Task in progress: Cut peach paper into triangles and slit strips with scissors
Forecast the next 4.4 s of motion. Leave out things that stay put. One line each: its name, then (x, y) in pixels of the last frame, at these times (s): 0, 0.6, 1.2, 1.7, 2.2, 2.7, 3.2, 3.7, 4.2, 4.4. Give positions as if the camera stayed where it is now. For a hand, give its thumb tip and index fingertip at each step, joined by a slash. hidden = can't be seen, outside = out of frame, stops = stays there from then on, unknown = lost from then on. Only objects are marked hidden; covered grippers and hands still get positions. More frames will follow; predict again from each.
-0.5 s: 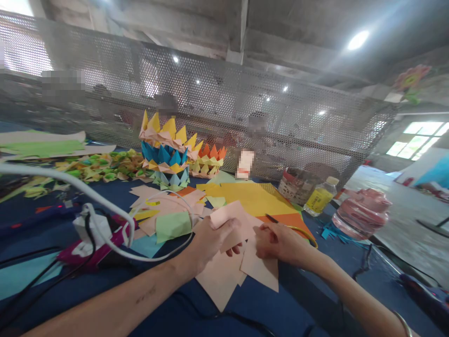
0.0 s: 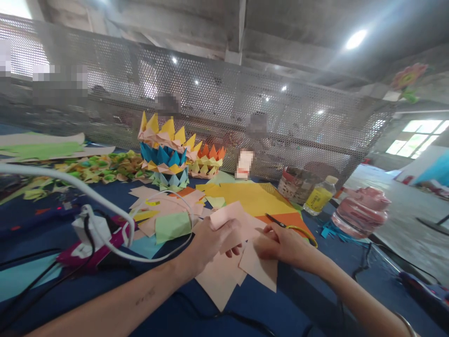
small peach paper square: (230, 225) (242, 240) (243, 246) (242, 233) (242, 237) stops
peach paper sheet: (260, 262) (266, 225) (264, 236) (261, 233) (260, 238) (261, 239) (268, 234) stops
left hand: (239, 220)/(240, 230) (249, 232)/(245, 251) (250, 239)/(249, 246) (248, 240)/(241, 232) (243, 238)/(244, 252) (241, 242)/(238, 252) (249, 237)/(246, 258) (248, 228)/(247, 244) (246, 226)/(244, 249) (246, 226)/(245, 249)
right hand: (264, 250)/(264, 237) (269, 226)/(262, 220) (256, 243)/(250, 234) (258, 240)/(250, 234) (253, 245)/(248, 238) (252, 246)/(246, 239) (257, 238)/(255, 248) (258, 239)/(252, 233) (256, 244)/(251, 242) (256, 243)/(251, 243)

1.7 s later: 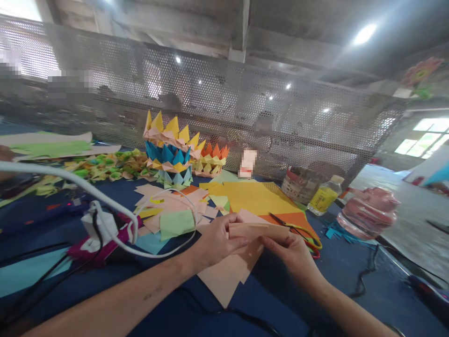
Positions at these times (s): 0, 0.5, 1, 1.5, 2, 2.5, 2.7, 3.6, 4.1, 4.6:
small peach paper square: (246, 232) (246, 236) (247, 237) (249, 236) (249, 236) (248, 238) (248, 238) (248, 248) (242, 225) (234, 212)
peach paper sheet: (265, 232) (264, 237) (265, 239) (272, 233) (272, 233) (272, 235) (272, 234) (270, 239) (258, 220) (251, 203)
left hand: (252, 239)/(245, 231) (246, 237)/(248, 251) (245, 241)/(242, 251) (253, 236)/(249, 257) (252, 227)/(250, 243) (249, 225)/(248, 247) (250, 225)/(249, 247) (257, 239)/(250, 258) (247, 221)/(243, 239) (238, 209)/(237, 226)
right hand: (262, 239)/(254, 233) (257, 244)/(252, 237) (255, 245)/(250, 238) (261, 238)/(259, 247) (262, 238)/(255, 233) (260, 243)/(255, 241) (260, 242)/(255, 242) (258, 245)/(255, 244) (296, 232)/(293, 231) (287, 229)/(282, 218)

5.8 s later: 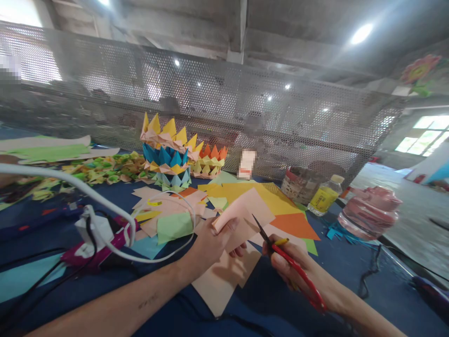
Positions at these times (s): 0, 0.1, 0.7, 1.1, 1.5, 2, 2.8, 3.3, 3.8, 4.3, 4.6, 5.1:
small peach paper square: (236, 222) (236, 222) (236, 222) (236, 223) (238, 225) (240, 228) (241, 229) (246, 236) (246, 238) (249, 242) stops
peach paper sheet: (257, 209) (257, 209) (258, 209) (258, 208) (260, 211) (262, 214) (264, 215) (265, 224) (265, 226) (262, 237) stops
left hand: (243, 216)/(241, 232) (243, 217)/(241, 232) (243, 218)/(241, 235) (242, 218)/(241, 237) (244, 220)/(243, 236) (246, 222)/(246, 236) (245, 222)/(245, 236) (251, 227)/(250, 243) (250, 229)/(250, 240) (258, 235)/(256, 260) stops
right hand: (271, 251)/(275, 264) (271, 251)/(275, 263) (267, 252)/(272, 264) (265, 252)/(269, 262) (268, 252)/(269, 261) (263, 256)/(267, 262) (269, 258)/(271, 266) (270, 255)/(270, 262) (275, 262)/(272, 269) (272, 260)/(264, 274) (268, 259)/(261, 263) (274, 262)/(272, 287)

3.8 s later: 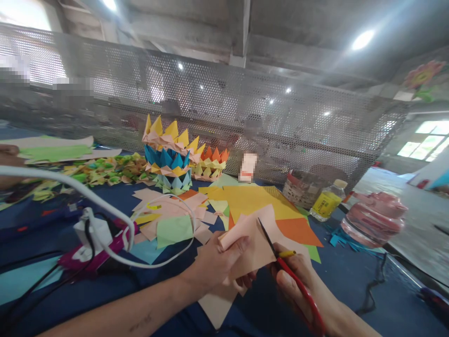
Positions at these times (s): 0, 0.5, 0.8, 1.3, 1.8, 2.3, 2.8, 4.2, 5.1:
red-handled scissors: (286, 267) (287, 267) (287, 267) (288, 266) (289, 267) (290, 268) (298, 239) (308, 237) (308, 237)
small peach paper square: (248, 243) (251, 249) (251, 250) (252, 250) (254, 253) (253, 252) (241, 236) (254, 241) (272, 220)
peach paper sheet: (267, 231) (264, 243) (264, 244) (265, 245) (266, 251) (266, 251) (254, 239) (239, 238) (239, 226)
left hand: (252, 235)/(251, 246) (260, 241)/(258, 267) (260, 242)/(257, 273) (262, 243)/(259, 270) (263, 247)/(261, 274) (262, 246)/(261, 273) (248, 227)/(245, 248) (247, 231)/(242, 244) (232, 223)/(233, 231)
right hand: (277, 271)/(274, 278) (275, 269)/(266, 283) (270, 267)/(262, 271) (276, 271)/(274, 296) (276, 268)/(280, 287) (273, 266)/(279, 278) (289, 229)/(291, 224) (264, 247)/(275, 262) (281, 231)/(282, 240)

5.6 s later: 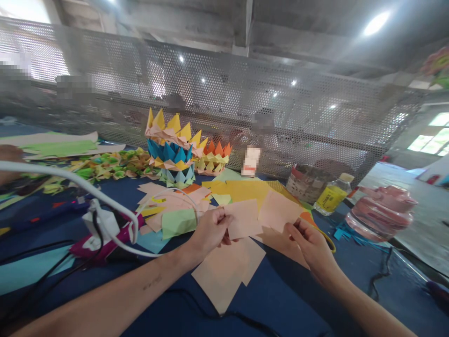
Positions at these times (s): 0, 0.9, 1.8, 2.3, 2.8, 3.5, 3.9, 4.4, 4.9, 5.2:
small peach paper square: (279, 213) (277, 227) (282, 212) (282, 211) (279, 213) (274, 229) (286, 240) (287, 236) (268, 205) (222, 199)
peach paper sheet: (243, 219) (250, 231) (242, 222) (242, 217) (247, 231) (252, 234) (250, 242) (261, 269) (262, 272) (262, 274)
left hand: (234, 216)/(237, 220) (243, 226)/(243, 233) (234, 220)/(228, 195) (235, 216)/(235, 206) (234, 242)/(236, 236) (243, 225)/(243, 232) (239, 229)/(244, 234) (245, 250)/(254, 257) (245, 252)/(255, 257) (243, 253)/(255, 256)
right hand: (286, 224)/(287, 230) (277, 232)/(277, 238) (288, 222)/(289, 223) (288, 222)/(289, 220) (287, 221)/(287, 219) (275, 233)/(272, 232) (288, 232)/(292, 237) (285, 233)/(289, 233) (268, 204)/(274, 213) (223, 196)/(223, 191)

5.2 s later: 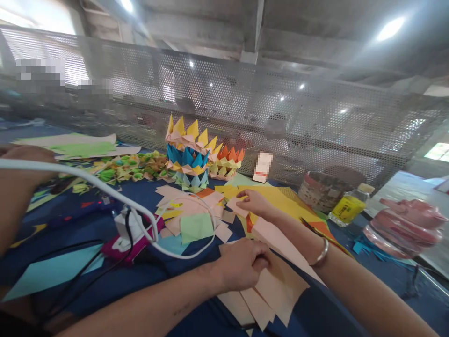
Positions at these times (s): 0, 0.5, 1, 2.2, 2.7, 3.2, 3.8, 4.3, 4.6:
small peach paper square: (238, 206) (228, 213) stops
peach paper sheet: (283, 287) (282, 287) (283, 287) (282, 289) (282, 291) (282, 287) (277, 277) (268, 256) (268, 250)
long peach paper strip: (283, 245) (295, 252) (300, 256) (291, 249) (285, 246) (290, 249) (293, 248) (294, 256) (298, 261)
left hand: (262, 263)/(274, 268) (264, 262)/(273, 269) (264, 264)/(275, 270) (264, 264)/(271, 272) (267, 263)/(272, 273) (265, 261)/(264, 270) (262, 251)/(267, 262) (253, 237)/(259, 244) (253, 235)/(258, 243)
right hand: (238, 202)/(237, 198) (282, 243)/(287, 234) (291, 235)/(293, 242) (289, 228)/(286, 231) (278, 237)/(279, 229) (284, 234)/(286, 238) (293, 234)/(283, 232) (287, 235)/(278, 233) (289, 236)/(279, 236)

